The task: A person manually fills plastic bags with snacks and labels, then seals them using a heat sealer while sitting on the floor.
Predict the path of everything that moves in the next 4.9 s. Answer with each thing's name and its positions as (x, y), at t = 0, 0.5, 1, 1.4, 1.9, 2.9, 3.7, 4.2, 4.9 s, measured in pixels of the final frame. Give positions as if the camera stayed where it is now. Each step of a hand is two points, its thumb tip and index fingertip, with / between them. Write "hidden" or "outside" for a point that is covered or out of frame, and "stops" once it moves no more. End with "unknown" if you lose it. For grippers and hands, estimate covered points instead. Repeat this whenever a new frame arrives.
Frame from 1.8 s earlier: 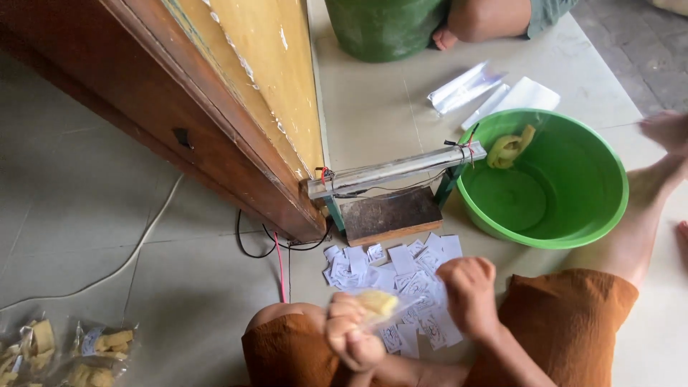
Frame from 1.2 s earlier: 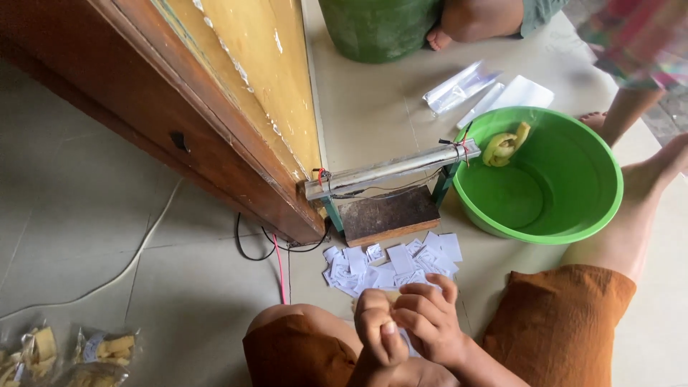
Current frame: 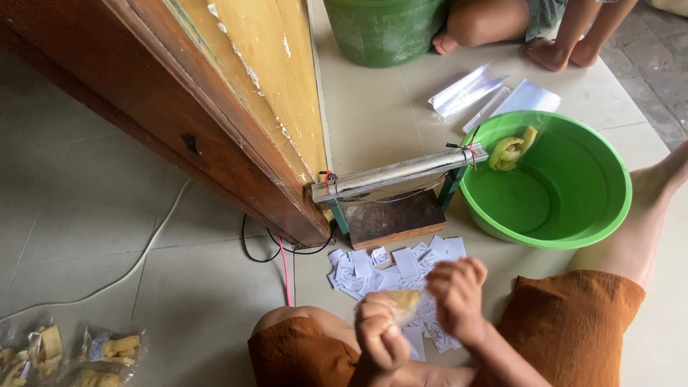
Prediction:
clear plastic bag of yellow crackers: (400, 304) (387, 301) (405, 320) (406, 303) (400, 306) (418, 294) (416, 287) (415, 275) (411, 300)
left hand: (387, 323)/(390, 329) (373, 308)/(375, 308) (398, 316)/(398, 315) (394, 306)/(394, 307) (347, 292)/(353, 288) (387, 299)/(392, 297) (381, 306)/(389, 299) (359, 291)/(374, 288) (390, 288)/(393, 289)
right hand: (440, 285)/(428, 288) (451, 267)/(447, 258) (416, 308)/(405, 309) (429, 302)/(420, 303) (427, 316)/(415, 290) (441, 274)/(438, 272) (457, 262)/(443, 263) (478, 251)/(469, 234) (452, 301)/(436, 279)

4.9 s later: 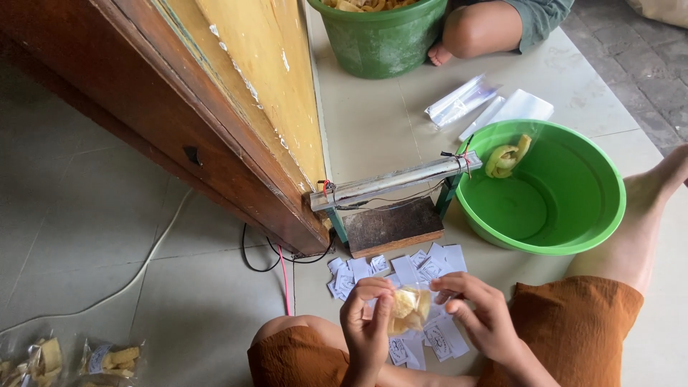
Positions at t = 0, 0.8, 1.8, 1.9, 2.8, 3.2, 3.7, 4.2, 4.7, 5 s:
clear plastic bag of yellow crackers: (409, 307) (428, 310) (389, 303) (383, 300) (401, 303) (396, 307) (405, 300) (415, 286) (436, 287) (411, 280)
left hand: (387, 295)/(391, 296) (400, 311)/(406, 299) (361, 302)/(373, 303) (363, 297)/(372, 295) (382, 306)/(395, 311) (388, 312)/(393, 306) (364, 294)/(340, 269) (389, 297)/(388, 289) (396, 316)/(405, 312) (390, 307)/(395, 307)
right hand: (449, 308)/(434, 286) (461, 307)/(455, 302) (467, 256)/(455, 257) (463, 277)/(455, 265) (440, 290)/(424, 292) (450, 274)/(434, 274) (411, 328)/(413, 277) (462, 293)/(459, 254) (415, 312)/(404, 297) (434, 285)/(432, 275)

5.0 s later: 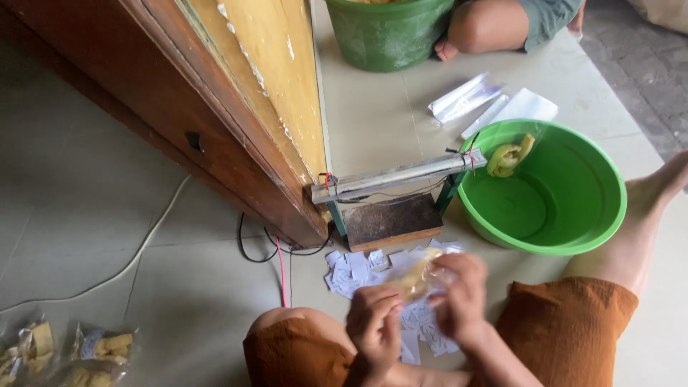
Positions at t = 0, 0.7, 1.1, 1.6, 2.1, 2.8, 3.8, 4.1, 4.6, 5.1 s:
clear plastic bag of yellow crackers: (415, 277) (413, 283) (410, 286) (418, 285) (416, 309) (405, 299) (412, 250) (414, 252) (420, 235) (399, 250)
left hand: (394, 303)/(399, 304) (385, 303)/(394, 301) (385, 300)/(394, 300) (359, 301)/(364, 293) (409, 309)/(409, 305) (385, 294)/(398, 293) (310, 254)/(358, 230) (363, 231)/(383, 222) (350, 237)/(335, 216) (377, 265)/(344, 235)
right hand: (438, 282)/(436, 272) (457, 290)/(449, 265) (430, 290)/(426, 276) (451, 294)/(446, 252) (425, 320)/(424, 294) (415, 293)/(398, 285) (452, 227)/(441, 219) (456, 212)/(441, 213) (471, 215)/(470, 216) (506, 266)/(468, 214)

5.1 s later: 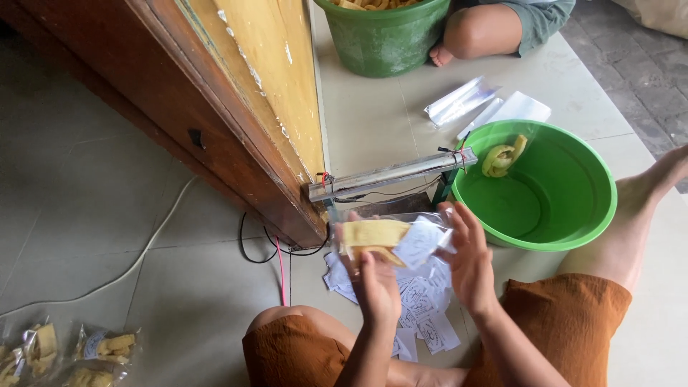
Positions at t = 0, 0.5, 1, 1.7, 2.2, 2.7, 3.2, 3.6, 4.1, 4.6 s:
clear plastic bag of yellow crackers: (389, 240) (404, 240) (397, 237) (416, 263) (401, 289) (407, 244) (405, 239) (399, 253) hidden hidden
left hand: (368, 254)/(337, 227) (351, 226)/(372, 220) (344, 227)/(362, 224) (344, 249)/(382, 251) (358, 268)/(376, 245) (368, 263)/(341, 216) (360, 239)/(373, 225) (358, 249)/(367, 245) (146, 341)/(165, 277) (240, 286)/(252, 276)
right hand: (489, 251)/(455, 206) (471, 201)/(427, 208) (441, 197)/(419, 215) (448, 214)/(436, 228) (421, 330)/(415, 316) (469, 236)/(454, 197) (453, 221)/(432, 215) (450, 238)/(426, 223) (470, 250)/(462, 241) (467, 270)/(471, 285)

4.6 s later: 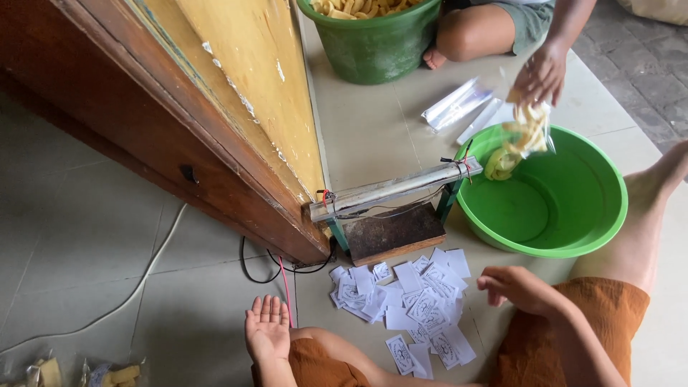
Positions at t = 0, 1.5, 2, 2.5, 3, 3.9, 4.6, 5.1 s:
clear plastic bag of curled yellow crackers: (529, 129) (522, 167) (413, 315) (360, 315) (366, 304) (373, 299) (384, 296) (405, 308)
white printed paper label: hidden hidden hidden hidden hidden (431, 295) (441, 241) (414, 247)
left hand: (247, 310)/(258, 299) (272, 290)/(279, 282) (415, 338)/(403, 275) (354, 329)/(366, 289) (367, 312)/(365, 279) (371, 308)/(369, 279) (388, 304)/(379, 275) (406, 312)/(397, 279)
right hand: (479, 281)/(484, 295) (511, 163)/(529, 148) (432, 299)/(423, 309) (403, 323)/(398, 289) (424, 301)/(417, 289) (433, 299)/(431, 286) (450, 244)/(445, 239) (428, 252)/(426, 247)

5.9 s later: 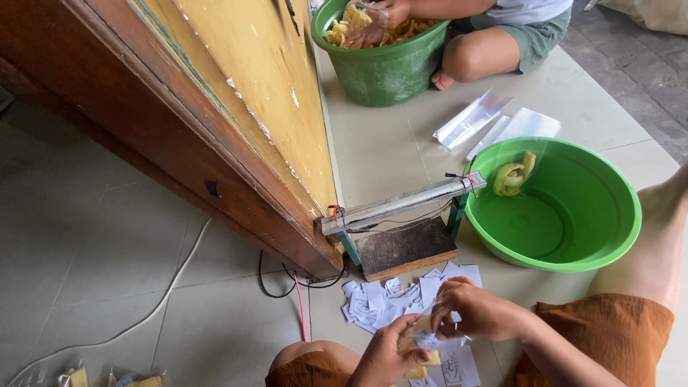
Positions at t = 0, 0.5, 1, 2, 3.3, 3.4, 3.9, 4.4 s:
clear plastic bag of curled yellow crackers: (419, 346) (421, 343) (419, 333) (426, 316) (430, 325) (430, 310) (435, 313) (437, 324)
left hand: (428, 353)/(426, 320) (419, 344)/(419, 319) (403, 340)/(413, 312) (399, 324)/(400, 324) (419, 312)/(424, 313) (399, 309)/(398, 301) (400, 318)/(400, 314) (400, 299)/(417, 298)
right hand: (443, 331)/(437, 337) (443, 302)/(441, 311) (448, 312)/(434, 294) (452, 313)/(445, 312) (436, 321)/(429, 317) (472, 286)/(466, 284) (488, 302)/(478, 302) (478, 284)/(459, 292)

